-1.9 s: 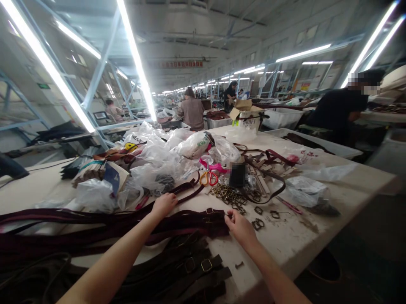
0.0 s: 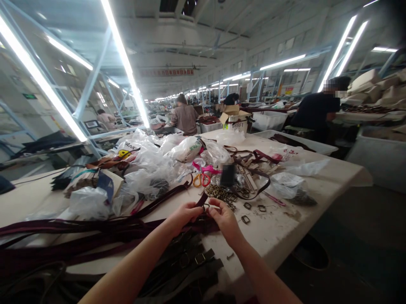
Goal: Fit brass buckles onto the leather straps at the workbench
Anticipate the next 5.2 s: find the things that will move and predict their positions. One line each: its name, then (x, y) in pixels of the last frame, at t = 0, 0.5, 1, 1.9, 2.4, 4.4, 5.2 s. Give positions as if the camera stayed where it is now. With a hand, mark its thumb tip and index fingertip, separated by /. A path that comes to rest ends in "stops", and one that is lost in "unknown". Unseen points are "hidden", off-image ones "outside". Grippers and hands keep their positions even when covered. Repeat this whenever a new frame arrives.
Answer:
brass buckle: (206, 207) (212, 206) (211, 211) (199, 211) (205, 212) hidden hidden
brass buckle: (246, 220) (246, 220) (246, 220) (246, 220) (246, 220) (244, 213) (203, 207)
left hand: (205, 209)/(201, 214) (204, 207)/(201, 212) (208, 213)/(209, 210) (196, 211)/(195, 211) (207, 221)/(206, 214) unknown
right hand: (209, 208)/(207, 203) (215, 204)/(217, 207) (208, 209)/(211, 213) (199, 211)/(203, 214) (207, 214)/(207, 208) (240, 215)/(238, 213) (207, 205)/(206, 207)

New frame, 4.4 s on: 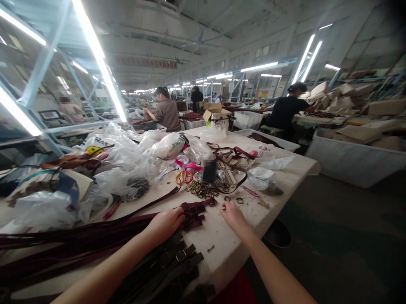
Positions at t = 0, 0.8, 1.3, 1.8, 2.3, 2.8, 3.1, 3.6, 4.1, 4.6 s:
burgundy leather strap: hidden (126, 226) (125, 228) (125, 227) (121, 229) (120, 232) (121, 232) (130, 227) (125, 223) (163, 214)
burgundy leather strap: (152, 203) (152, 203) (152, 203) (152, 203) (152, 203) (152, 203) (152, 203) (152, 203) (152, 203) (132, 200)
brass buckle: (223, 208) (181, 205) (180, 206) (178, 209) (170, 211) (170, 214) (175, 211) (181, 210) stops
right hand: (220, 210)/(218, 208) (187, 202)/(187, 205) (183, 208)/(186, 204) (180, 209)/(181, 208) (173, 212)/(176, 212) (172, 212)/(174, 214) (178, 210)/(182, 206) (189, 207)/(192, 201) (199, 209)/(201, 205) (207, 205)/(208, 204)

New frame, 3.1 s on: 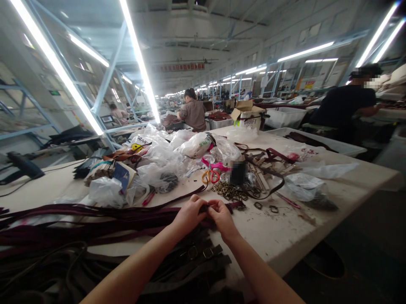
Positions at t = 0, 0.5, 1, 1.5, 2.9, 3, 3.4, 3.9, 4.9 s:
burgundy leather strap: (159, 217) (165, 214) (160, 210) (191, 208) hidden hidden hidden hidden hidden
burgundy leather strap: (171, 201) (171, 201) (171, 201) (169, 201) (188, 212) (187, 211) (184, 212) (176, 217) (177, 216)
brass buckle: (258, 205) (258, 205) (258, 205) (258, 205) hidden hidden (256, 203) (217, 204) (215, 208)
left hand: (205, 214)/(208, 206) (213, 212)/(213, 206) (191, 210)/(191, 206) (190, 197)/(190, 193) (218, 216)/(221, 214) (219, 216)/(221, 215) (220, 213)/(221, 217) (216, 203)/(214, 208) (213, 207)/(211, 213)
right hand: (208, 207)/(210, 203) (217, 206)/(221, 200) (227, 209)/(228, 205) (235, 207)/(236, 205) (246, 201)/(243, 198) (253, 202)/(252, 197) (253, 204)/(255, 204) (221, 200)/(219, 200) (232, 205)/(233, 206)

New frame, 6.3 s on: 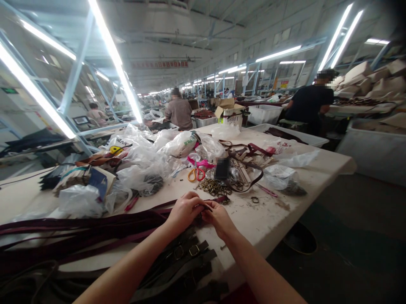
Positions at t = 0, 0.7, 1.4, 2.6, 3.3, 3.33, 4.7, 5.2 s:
burgundy leather strap: (155, 220) (149, 218) (148, 216) hidden hidden hidden hidden hidden
burgundy leather strap: (159, 206) (159, 206) (159, 206) (160, 206) (145, 210) (145, 210) (143, 213) (148, 215)
brass buckle: (204, 207) (194, 206) (197, 208) hidden hidden hidden hidden hidden
brass buckle: (255, 200) (255, 200) (255, 200) (250, 197) (202, 202) (200, 203) (195, 204) (195, 203)
left hand: (203, 208)/(205, 207) (192, 207)/(191, 208) (188, 211)/(187, 211) (198, 203)/(199, 205) (197, 204)/(197, 207) (197, 204)/(197, 207) (195, 207)/(195, 198) (195, 208)/(194, 195)
right hand: (201, 205)/(202, 204) (195, 206)/(198, 208) (212, 205)/(214, 201) (247, 198)/(249, 198) (204, 201)/(205, 198) (203, 202)/(204, 198) (197, 205)/(197, 204) (213, 200)/(215, 197)

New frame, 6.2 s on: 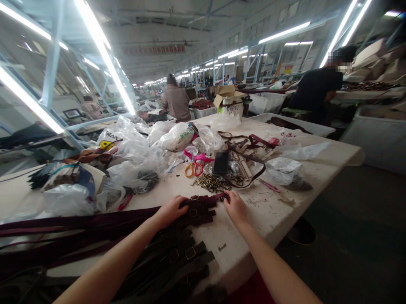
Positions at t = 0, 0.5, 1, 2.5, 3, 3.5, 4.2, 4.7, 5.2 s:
right hand: (227, 198)/(225, 192) (223, 193)/(223, 193) (215, 195)/(216, 195) (218, 196)/(220, 197) (212, 193)/(210, 195) (195, 227)/(188, 213) (191, 218)/(185, 207) (186, 210)/(180, 208) (185, 214)/(186, 214)

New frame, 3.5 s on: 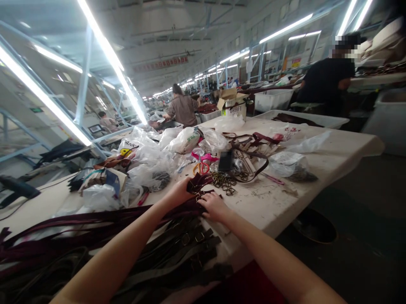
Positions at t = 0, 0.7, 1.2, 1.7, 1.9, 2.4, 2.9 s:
bundle of burgundy straps: (105, 225) (90, 228) (103, 229) (80, 241) (75, 244) (66, 245) (89, 228)
left hand: (197, 193)/(196, 182) (195, 188)/(193, 181) (200, 197)/(199, 185) (189, 207)/(189, 195) (188, 214)/(185, 197) unknown
right hand: (202, 215)/(196, 203) (198, 208)/(193, 199) (194, 201)/(189, 199) (194, 204)/(195, 205) (193, 203)/(194, 202) (192, 192)/(194, 183) (169, 195)/(166, 197)

